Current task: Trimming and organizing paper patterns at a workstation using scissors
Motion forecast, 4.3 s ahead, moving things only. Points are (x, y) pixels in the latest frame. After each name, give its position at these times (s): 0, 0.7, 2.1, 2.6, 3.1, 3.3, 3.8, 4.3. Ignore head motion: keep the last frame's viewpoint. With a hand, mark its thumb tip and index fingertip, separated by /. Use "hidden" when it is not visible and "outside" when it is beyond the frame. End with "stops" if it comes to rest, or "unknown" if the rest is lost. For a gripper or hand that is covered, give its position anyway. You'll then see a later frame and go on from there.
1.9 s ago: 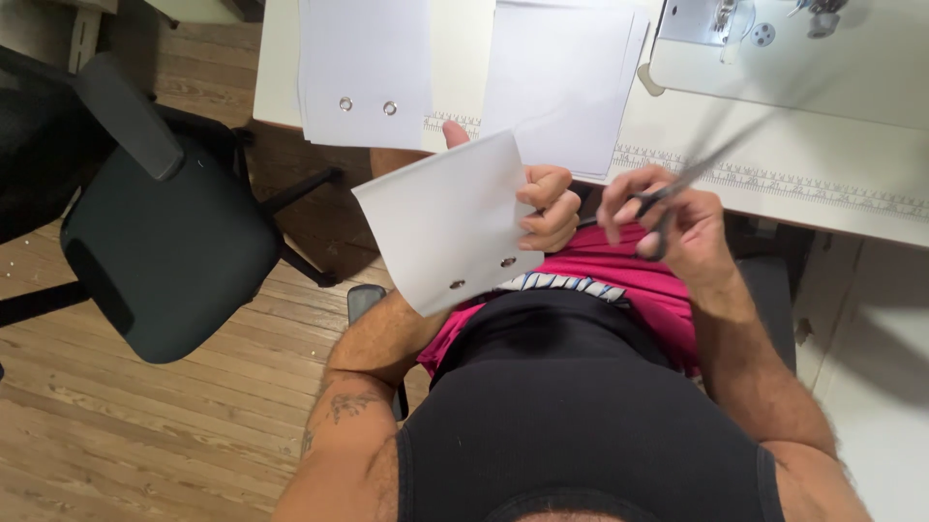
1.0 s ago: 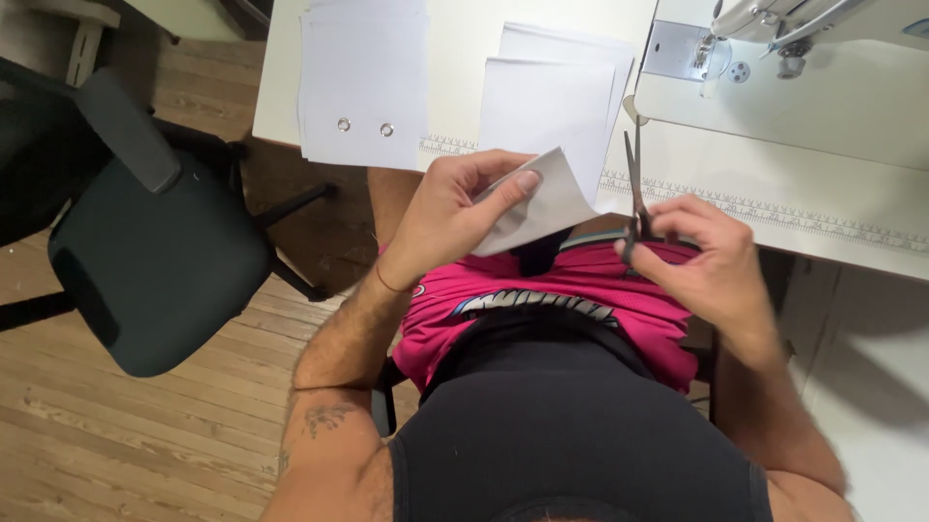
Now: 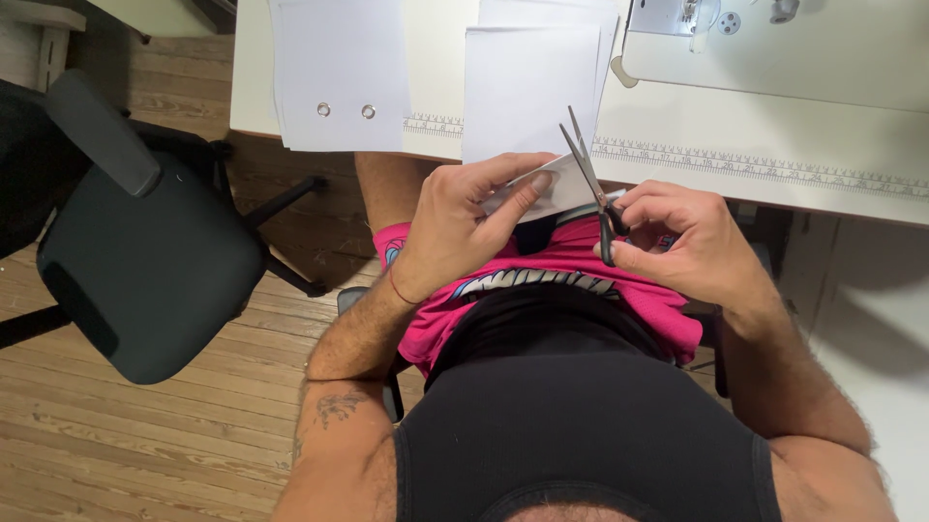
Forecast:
black-handled scissors: (598, 191) (593, 198) (704, 102) (685, 96) (687, 96) (664, 106) (583, 159) (583, 189)
white pattern piece with two eyelets: (555, 188) (549, 207) (341, 48) stops
white pattern piece with two eyelets: hidden hidden hidden hidden hidden outside (473, 183) (475, 178)
left hand: (540, 181)/(556, 165) (546, 192)/(560, 186) outside outside unknown
right hand: (606, 248)/(624, 240) (604, 250)/(624, 243) (666, 148)/(671, 149) (654, 143)/(657, 144) (652, 142)/(657, 138) (626, 165)/(622, 158) (597, 230)/(565, 242) (588, 246)/(566, 253)

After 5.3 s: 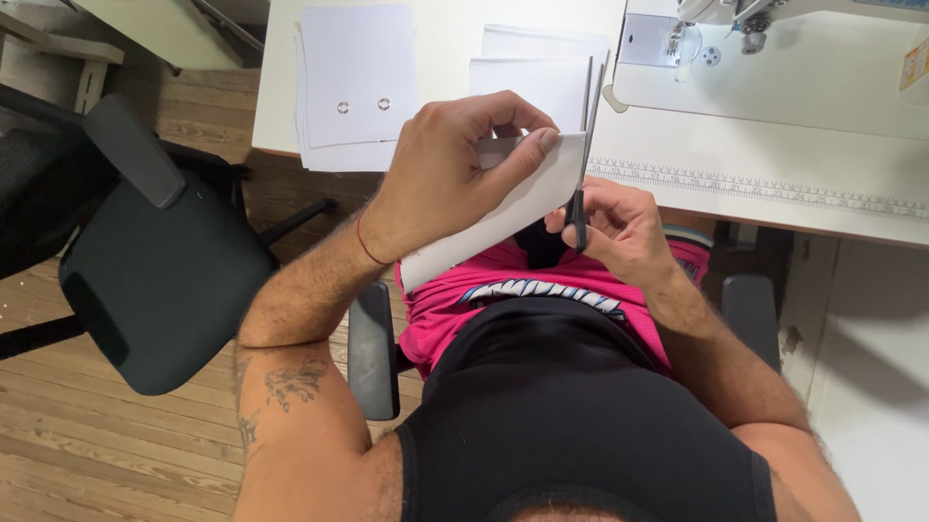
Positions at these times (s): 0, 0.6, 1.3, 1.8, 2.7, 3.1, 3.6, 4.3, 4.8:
black-handled scissors: (585, 167) (635, 118) (715, 130) (672, 145) (658, 133) (654, 142) (661, 144) (664, 125) (664, 125)
white pattern piece with two eyelets: (515, 203) (482, 157) (308, 119) (250, 115) (250, 115) (250, 115) (250, 115) hidden hidden
white pattern piece with two eyelets: hidden hidden hidden outside outside (421, 49) (354, 31) (349, 60) (349, 60)
left hand: (552, 134)/(547, 144) (499, 118)/(522, 116) (358, 58)/(408, 30) outside outside (340, 25)/(381, 27) (292, 38)/(281, 37) (250, 122)/(236, 106) (347, 88)/(318, 60)
right hand: (564, 226)/(555, 223) (584, 181)/(572, 165) (686, 164)/(691, 165) (655, 186)/(654, 182) (671, 169)/(687, 171) (681, 161)/(707, 167) (697, 171)/(703, 162) (718, 171)/(726, 160) (702, 164)/(707, 154)

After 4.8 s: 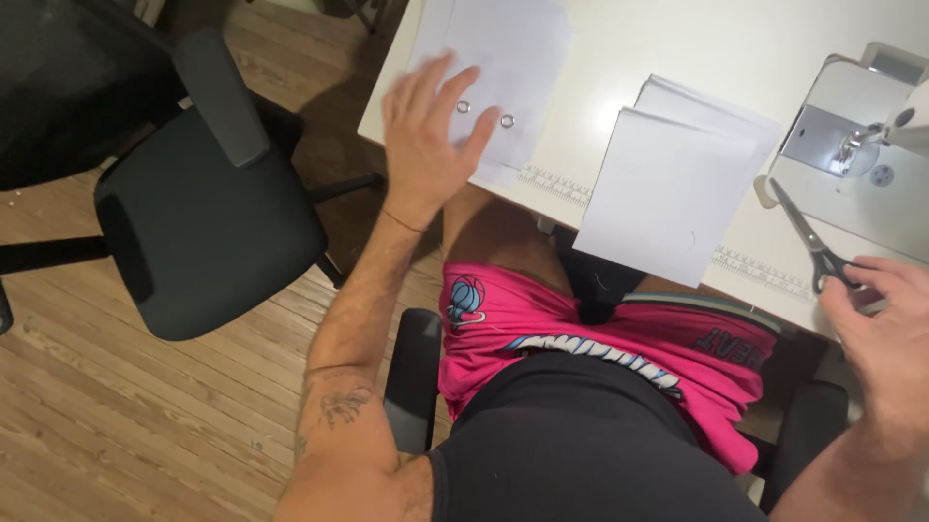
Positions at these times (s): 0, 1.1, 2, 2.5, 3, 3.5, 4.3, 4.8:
white pattern piece with two eyelets: hidden outside (645, 230) (518, 118) (455, 141) (441, 188) (515, 61) (511, 60)
stack of white eyelet pattern pieces: (493, 90) (493, 90) (493, 90) (493, 90) (493, 90) (447, 182) (518, 5) (519, 21)
left hand: (498, 112)/(475, 73) outside (612, 193)/(548, 121) (474, 80)/outside (464, 139)/(372, 77) (437, 199)/(416, 177) (491, 63)/(452, 9) (486, 36)/(463, 0)
right hand: (835, 282)/(842, 273) (831, 279)/(840, 264) (698, 204)/(707, 155) (567, 142)/(594, 82) (493, 204)/(515, 149) (497, 213)/(502, 182) (525, 56)/(527, 18) (512, 23)/outside

